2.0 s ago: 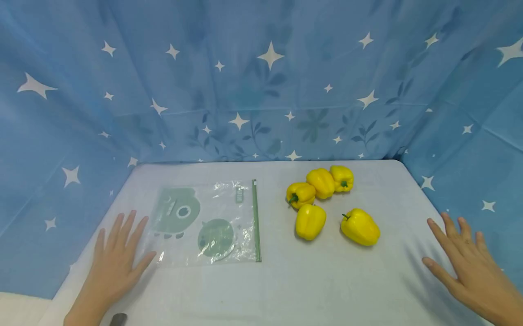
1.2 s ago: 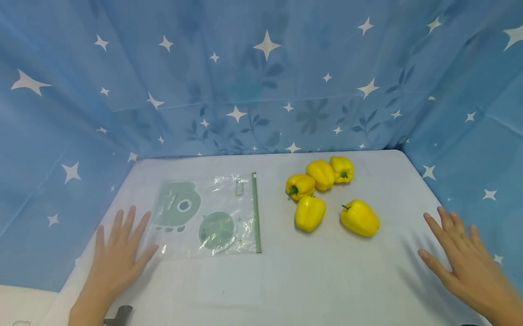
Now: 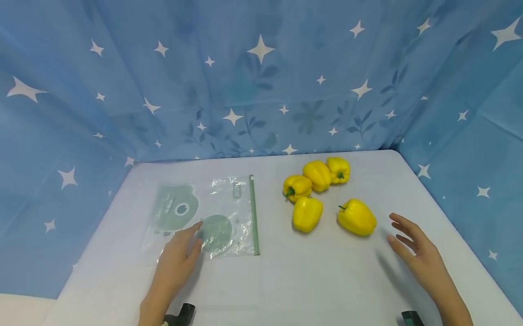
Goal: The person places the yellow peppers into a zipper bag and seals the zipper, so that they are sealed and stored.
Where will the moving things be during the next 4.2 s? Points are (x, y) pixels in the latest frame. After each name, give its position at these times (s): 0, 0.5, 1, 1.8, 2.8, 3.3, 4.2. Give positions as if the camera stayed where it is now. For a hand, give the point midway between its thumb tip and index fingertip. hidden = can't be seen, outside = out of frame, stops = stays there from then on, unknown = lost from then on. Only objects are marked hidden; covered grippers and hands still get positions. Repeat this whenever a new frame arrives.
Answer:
yellow bell pepper: (357, 217) (357, 217) (356, 217) (356, 217) (356, 215) (353, 208) (315, 204)
left hand: (203, 232) (243, 228) (252, 231) (251, 234) (250, 239) stops
right hand: (392, 224) (378, 218) (368, 220) (368, 222) (368, 221) (365, 215) (327, 211)

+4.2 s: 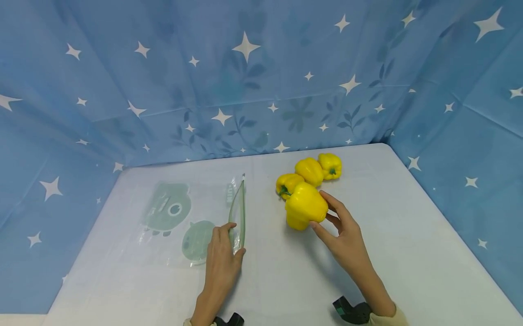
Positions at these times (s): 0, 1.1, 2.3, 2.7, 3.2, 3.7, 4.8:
yellow bell pepper: (307, 203) (255, 216) (242, 221) (238, 219) (240, 216) (243, 214) (231, 207)
left hand: (242, 238) (239, 237) (231, 229) (229, 226) (231, 226) (238, 230) (234, 229)
right hand: (319, 209) (266, 218) (252, 222) stops

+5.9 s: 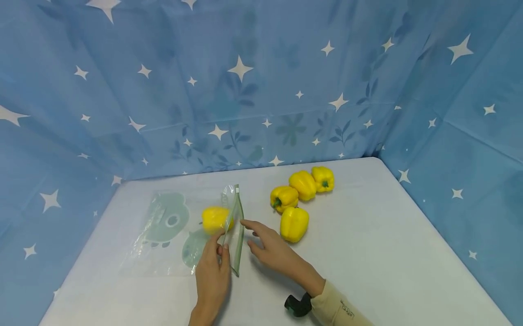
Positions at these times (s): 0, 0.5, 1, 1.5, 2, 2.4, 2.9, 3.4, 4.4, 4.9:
yellow bell pepper: (294, 225) (294, 225) (294, 225) (294, 222) (293, 223) (293, 224) (288, 229) (263, 233) (240, 230) (229, 230)
right hand: (248, 232) (270, 216) (292, 210) (297, 216) (301, 220) (301, 220) (295, 224) (272, 228) (246, 228) (239, 229)

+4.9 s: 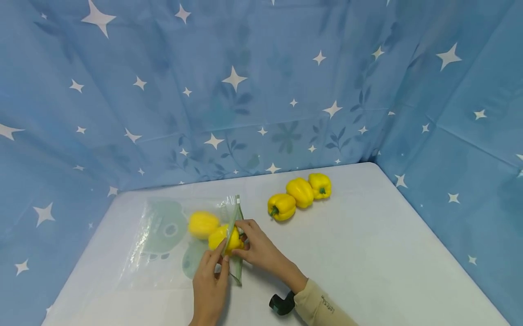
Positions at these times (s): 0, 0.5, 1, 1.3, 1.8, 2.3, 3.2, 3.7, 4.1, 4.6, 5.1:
yellow bell pepper: (226, 240) (219, 241) (214, 240) (212, 239) (206, 233) stops
yellow bell pepper: (281, 207) (281, 207) (281, 207) (281, 207) (281, 207) (279, 208) (279, 209) (280, 209) (278, 213) (271, 217) (257, 221)
right hand: (236, 238) (236, 240) (233, 239) (235, 240) (266, 213) (287, 209) (283, 212) (283, 212) (281, 214) (276, 214) (265, 215)

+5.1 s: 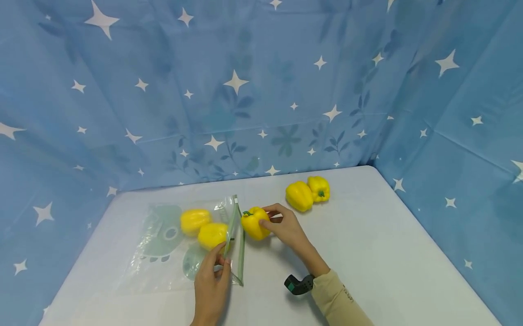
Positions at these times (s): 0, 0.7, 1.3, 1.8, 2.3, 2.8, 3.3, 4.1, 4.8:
yellow bell pepper: (256, 224) (244, 233) (239, 235) (232, 238) (222, 240) (215, 241) stops
right hand: (264, 218) (253, 225) (249, 229) (243, 232) (239, 240) (237, 241) (239, 240) (279, 203) (301, 194)

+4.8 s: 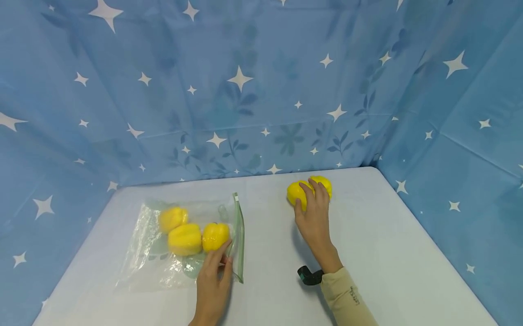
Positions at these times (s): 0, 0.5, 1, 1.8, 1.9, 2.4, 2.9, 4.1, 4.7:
yellow bell pepper: (298, 194) (298, 194) (299, 195) (296, 197) (294, 198) (279, 205) (255, 228) (233, 236) (223, 235)
right hand: (303, 194) (308, 197) (307, 199) (305, 202) (304, 201) (292, 201) (266, 220) (245, 235) (238, 239)

